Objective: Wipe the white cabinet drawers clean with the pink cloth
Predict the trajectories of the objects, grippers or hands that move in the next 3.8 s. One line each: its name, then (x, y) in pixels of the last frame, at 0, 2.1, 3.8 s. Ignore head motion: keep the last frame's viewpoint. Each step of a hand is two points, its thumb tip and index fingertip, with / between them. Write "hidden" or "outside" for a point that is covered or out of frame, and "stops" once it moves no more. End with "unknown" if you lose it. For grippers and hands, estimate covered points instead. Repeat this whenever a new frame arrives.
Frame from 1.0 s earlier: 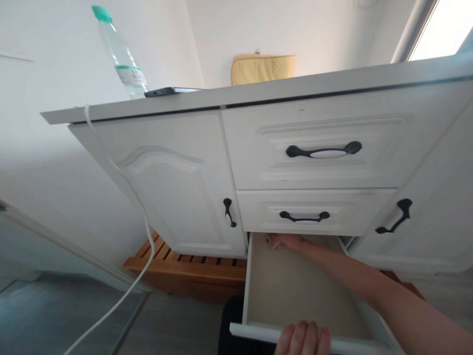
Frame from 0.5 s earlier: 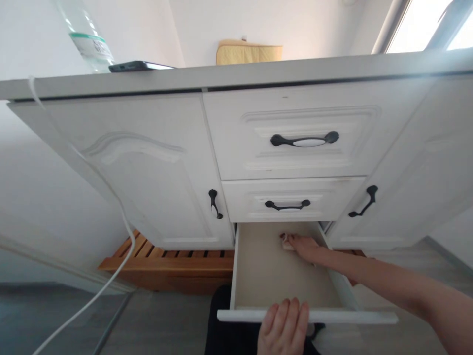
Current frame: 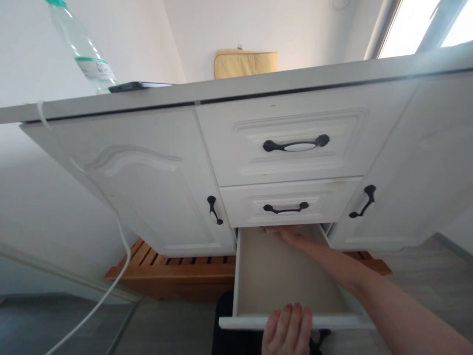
pink cloth: (271, 231) (248, 294) (375, 302)
white drawer with black handle: (296, 323) (303, 325) (280, 242)
left hand: (301, 330)/(309, 312) outside/(329, 351) (288, 263)/(297, 248)
right hand: (268, 235)/(268, 228) (248, 311)/(242, 312) (388, 299)/(381, 279)

